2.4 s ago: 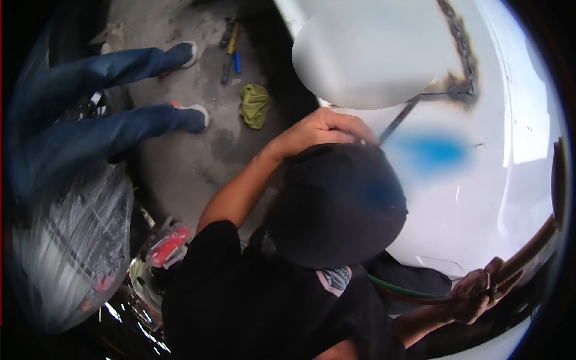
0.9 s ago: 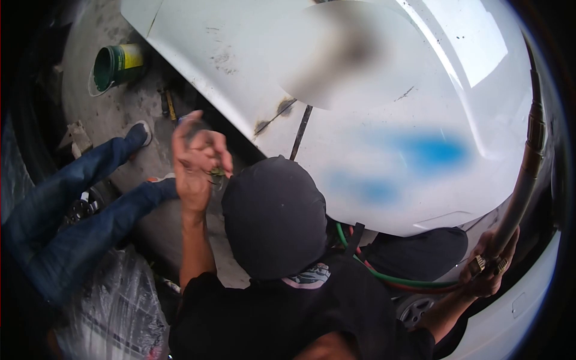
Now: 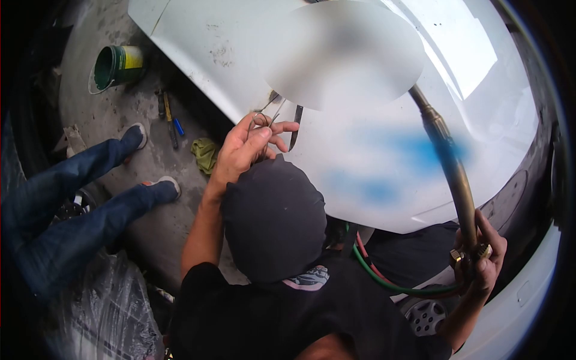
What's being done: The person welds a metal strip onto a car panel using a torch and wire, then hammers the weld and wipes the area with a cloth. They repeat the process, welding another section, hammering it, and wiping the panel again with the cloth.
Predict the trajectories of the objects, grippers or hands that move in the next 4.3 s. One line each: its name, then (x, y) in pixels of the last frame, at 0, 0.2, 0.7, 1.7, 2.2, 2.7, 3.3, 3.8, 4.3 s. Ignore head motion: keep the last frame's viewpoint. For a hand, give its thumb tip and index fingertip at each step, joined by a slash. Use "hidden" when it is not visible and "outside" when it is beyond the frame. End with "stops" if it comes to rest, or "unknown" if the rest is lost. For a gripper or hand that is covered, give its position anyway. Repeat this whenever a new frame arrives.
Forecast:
brass welding torch: (449, 162) (430, 165) (414, 153) (419, 156) (419, 158) (420, 158) (422, 159) (423, 159) (430, 161)
looped welding wire: (266, 117) (261, 127) (252, 124) (256, 125) (256, 125) (256, 124) (253, 123) (247, 119) (247, 117)
thin dark metal strip: (296, 126) (296, 126) (296, 126) (296, 126) (296, 126) (296, 126) (295, 119) (292, 117) (277, 108)
left hand: (268, 128)/(273, 128) (263, 126)/(270, 125) (258, 116)/(264, 120) (261, 117)/(269, 121) unknown
right hand: (482, 264)/(477, 206) (472, 248)/(461, 197) (459, 228)/(448, 179) (463, 236)/(453, 186) (462, 237)/(453, 187) unknown

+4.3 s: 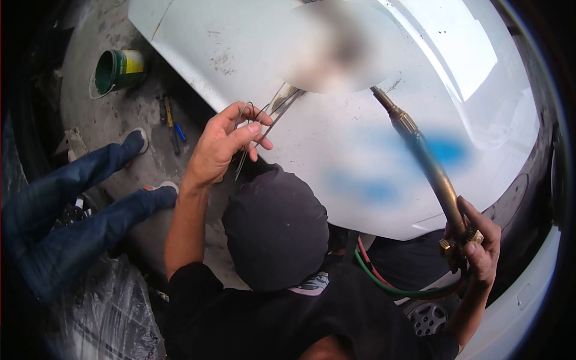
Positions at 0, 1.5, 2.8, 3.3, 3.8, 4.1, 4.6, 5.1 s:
brass welding torch: (428, 165) (447, 163) (456, 183) (462, 166) (473, 100) (458, 119) (478, 155) (481, 158)
looped welding wire: (249, 124) (237, 113) hidden hidden hidden hidden hidden hidden
thin dark metal strip: (278, 113) (274, 99) hidden hidden hidden hidden hidden hidden
wooden block: hidden hidden hidden hidden hidden hidden (216, 170) (264, 135)
left hand: (255, 122)/(263, 118) (246, 116)/(240, 100) (252, 174)/(242, 165) (219, 164)/(207, 155) (238, 171)/(220, 165) (255, 120)/(244, 108) (222, 194)/(201, 179) (261, 143)/(264, 141)
right hand: (468, 247)/(459, 196) (479, 254)/(467, 195) (472, 241)/(468, 183) (478, 233)/(473, 180) (496, 216)/(491, 171) (483, 240)/(475, 166) (489, 246)/(477, 184) (486, 241)/(475, 191)

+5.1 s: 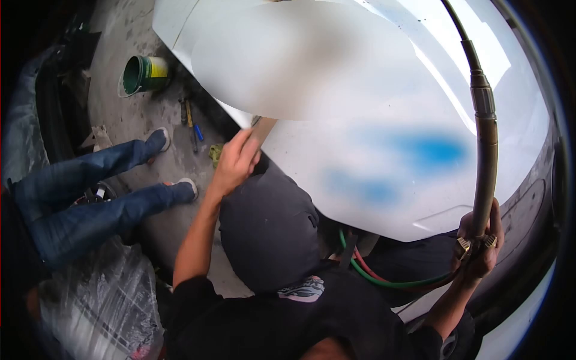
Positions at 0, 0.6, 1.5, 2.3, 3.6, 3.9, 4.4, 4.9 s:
brass welding torch: (486, 153) (499, 140) (494, 132) (498, 170) (526, 191) (526, 191) (531, 165) (532, 170)
wooden block: (262, 131) (308, 63) (243, 169) hidden hidden hidden hidden hidden
green cloth: (215, 154) (215, 154) (215, 154) (190, 139) (224, 118) (362, 37) (216, 129) (213, 139)
left hand: (257, 138)/(263, 137) (280, 88)/(283, 98) (246, 190)/(243, 178) (192, 149)/(188, 133) (216, 124)/(220, 109) (351, 37)/(357, 35) (209, 136)/(213, 125) (226, 139)/(224, 132)
right hand: (491, 249)/(483, 194) (499, 250)/(490, 183) (490, 221)/(494, 165) (471, 270)/(503, 210) (498, 280)/(524, 226) (485, 274)/(527, 232) (500, 278)/(525, 223) (492, 265)/(515, 239)

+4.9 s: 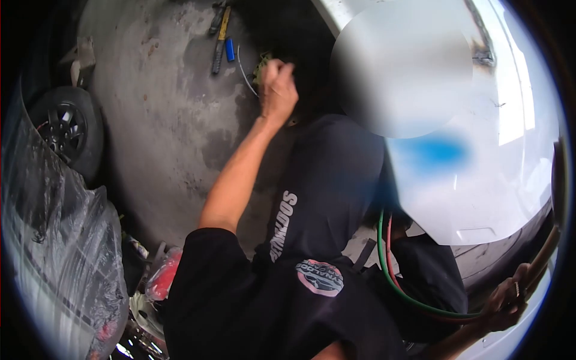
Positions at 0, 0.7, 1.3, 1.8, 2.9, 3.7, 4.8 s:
brass welding torch: hidden hidden (541, 222) (546, 206) (543, 211) (540, 214) (547, 195)
left hand: (291, 77)/(292, 67) (306, 113)/(307, 100) (321, 118)/(322, 111) (315, 125)/(314, 121) (403, 59)/(409, 55) (409, 66)/(416, 61) (256, 76)/(239, 73)
right hand: (517, 286)/(530, 275) (521, 291)/(535, 259) (520, 288)/(532, 253) (530, 271)/(537, 240) (525, 290)/(532, 238) (522, 291)/(527, 241) (524, 272)/(530, 241)

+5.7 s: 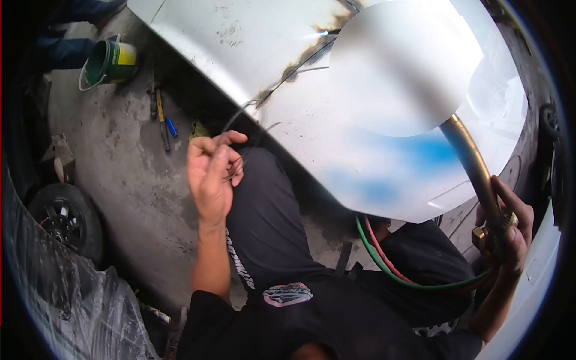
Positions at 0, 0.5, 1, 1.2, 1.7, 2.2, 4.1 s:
brass welding torch: (468, 155) (459, 147) (451, 147) (449, 146) (449, 145) hidden (445, 139)
looped welding wire: (249, 119) (250, 111) (249, 108) (250, 107) (253, 106) (253, 106) hidden
left hand: (221, 146)/(217, 145) (220, 133)/(226, 116) (236, 134)/(230, 115) (237, 131)/(230, 114) stops
right hand: (513, 233)/(493, 171) (507, 201)/(484, 157) (501, 199)/(474, 155) stops

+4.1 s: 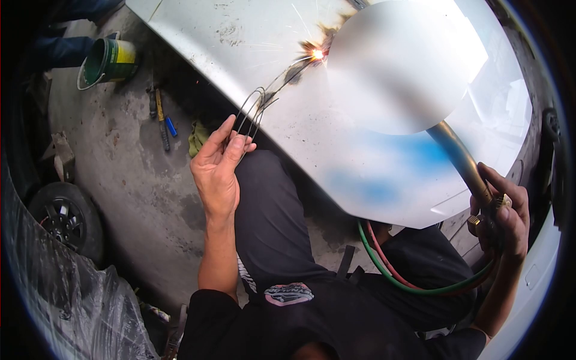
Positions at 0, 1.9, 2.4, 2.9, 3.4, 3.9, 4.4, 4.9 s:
brass welding torch: (455, 153) (452, 152) (470, 150) (487, 138) (500, 145) (500, 160) (511, 170) (533, 203)
looped welding wire: hidden (252, 111) (208, 120) hidden hidden hidden hidden hidden
wooden block: hidden hidden hidden hidden hidden (182, 183) (339, 63) (282, 109)
right hand: (504, 213)/(478, 165) (505, 214)/(478, 167) (513, 226)/(491, 172) (510, 238)/(507, 187) (513, 242)/(509, 195) (510, 250)/(504, 194) (514, 255)/(513, 204) (514, 263)/(530, 223)

